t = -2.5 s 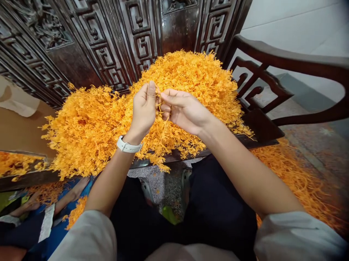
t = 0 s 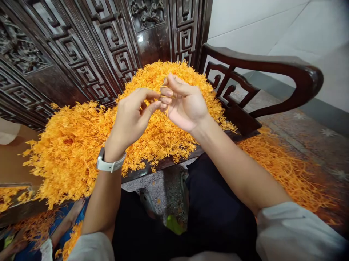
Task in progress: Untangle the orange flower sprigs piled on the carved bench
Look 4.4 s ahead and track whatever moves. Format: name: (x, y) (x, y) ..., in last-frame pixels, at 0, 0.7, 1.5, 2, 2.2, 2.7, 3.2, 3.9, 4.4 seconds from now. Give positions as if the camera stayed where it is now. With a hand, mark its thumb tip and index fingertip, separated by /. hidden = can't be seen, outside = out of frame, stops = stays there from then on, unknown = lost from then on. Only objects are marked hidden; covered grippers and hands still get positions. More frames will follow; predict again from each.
orange branching sprig stem: (165, 91) (172, 95) (153, 106) (142, 110) (159, 81) (163, 101) (153, 100) (106, 77) (20, 98)
right hand: (165, 70)/(170, 84) (175, 61)/(176, 83) (140, 100)/(150, 111) (132, 117)/(143, 123) (142, 103)/(148, 113) (160, 76)/(147, 98) (152, 85)/(143, 95) (134, 101)/(146, 114) (147, 165)/(150, 161)

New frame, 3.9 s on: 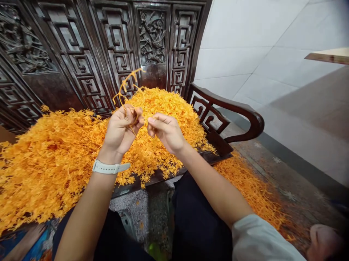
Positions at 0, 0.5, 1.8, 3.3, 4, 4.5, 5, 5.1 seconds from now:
orange branching sprig stem: (128, 98) (40, 100) (125, 105) (98, 125) (139, 128) (149, 131) (135, 126) (117, 111)
left hand: (139, 106)/(133, 114) (69, 98)/(66, 106) (158, 117)/(151, 123) (100, 117)/(96, 118) (141, 121)/(138, 123) (164, 135)/(160, 143) (157, 125)/(154, 130) (158, 126)/(153, 128)
right hand: (146, 119)/(151, 129) (157, 170)/(158, 168) (160, 104)/(161, 116) (144, 141)/(141, 141) (150, 109)/(150, 117) (162, 104)/(156, 111) unknown

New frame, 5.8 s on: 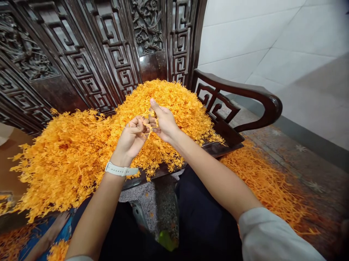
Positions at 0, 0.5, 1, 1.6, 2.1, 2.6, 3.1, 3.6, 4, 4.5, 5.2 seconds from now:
orange branching sprig stem: (148, 126) (145, 127) (115, 113) (109, 113) (118, 118) (147, 119) (145, 122) (144, 122) (136, 115) (134, 123) (136, 115)
left hand: (148, 122)/(143, 123) (146, 132)/(136, 127) (117, 104)/(118, 110) (103, 106)/(104, 110) (113, 106)/(117, 109) (150, 116)/(149, 118) (143, 111)/(144, 120) (140, 107)/(142, 120) (143, 121)/(137, 125) (138, 122)/(136, 125) (139, 111)/(140, 123)
right hand: (151, 93)/(152, 112) (153, 90)/(157, 111) (163, 96)/(164, 98) (163, 97)/(163, 107) (128, 123)/(131, 123) (153, 96)/(155, 111) (143, 101)/(151, 115) (140, 101)/(147, 115) (140, 99)/(145, 117) (141, 101)/(145, 120) (145, 102)/(150, 121)

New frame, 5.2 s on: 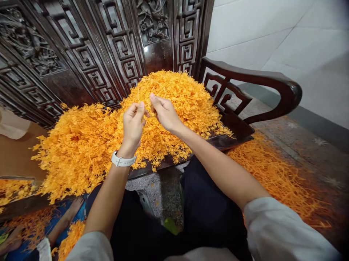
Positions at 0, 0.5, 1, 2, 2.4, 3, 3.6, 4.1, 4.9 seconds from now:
orange branching sprig stem: (142, 105) (146, 105) (148, 118) (119, 97) (127, 93) (126, 100) (121, 98) (122, 100) (162, 107)
left hand: (144, 101)/(145, 113) (149, 104)/(150, 114) (148, 105)/(144, 116) (117, 93)/(119, 108) (138, 100)/(135, 107) (134, 103)/(127, 104) (132, 97)/(135, 95) (140, 102)/(136, 102) (173, 130)/(172, 124)
right hand: (150, 92)/(155, 111) (150, 93)/(155, 111) (145, 91)/(148, 111) (154, 88)/(155, 114) (158, 92)/(154, 101) (168, 83)/(165, 97) (162, 85)/(160, 96) (148, 102)/(153, 97) (171, 76)/(159, 93)

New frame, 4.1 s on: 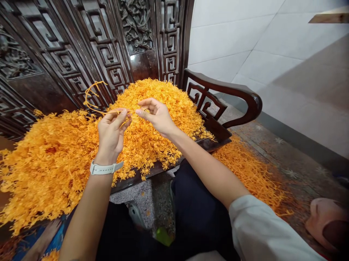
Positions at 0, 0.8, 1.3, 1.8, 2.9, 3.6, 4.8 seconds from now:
orange branching sprig stem: (106, 109) (148, 117) (150, 121) (146, 122) (128, 135) (143, 123) (65, 134)
left hand: (127, 111)/(123, 112) (160, 139)/(158, 133) (117, 111)/(120, 111) (143, 112)/(145, 124) (119, 103)/(122, 128) (147, 125)/(135, 137) (16, 107)/(48, 123)
right hand: (134, 112)/(140, 106) (156, 88)/(146, 103) (149, 89)/(146, 114) (146, 93)/(149, 113) (146, 90)/(154, 116) (143, 107)/(143, 117) (117, 146)/(118, 130)

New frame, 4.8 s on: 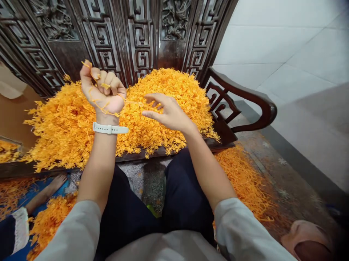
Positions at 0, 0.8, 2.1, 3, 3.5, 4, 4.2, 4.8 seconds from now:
orange flowering sprig: hidden hidden hidden hidden (122, 92) (136, 111) (145, 122) (154, 113)
left hand: (80, 56)/(90, 80) (166, 140)/(160, 138) (156, 136)/(157, 137) (113, 118)/(111, 121) (112, 96)/(117, 103) (130, 104)/(130, 109) (140, 104)/(141, 110) (152, 113)/(152, 121)
right hand: (144, 111)/(144, 101) (201, 194)/(188, 195) (166, 133)/(175, 125) (150, 118)/(152, 117) (140, 101)/(142, 106) (146, 135)/(150, 130) (156, 126)/(158, 119) (156, 105)/(161, 110)

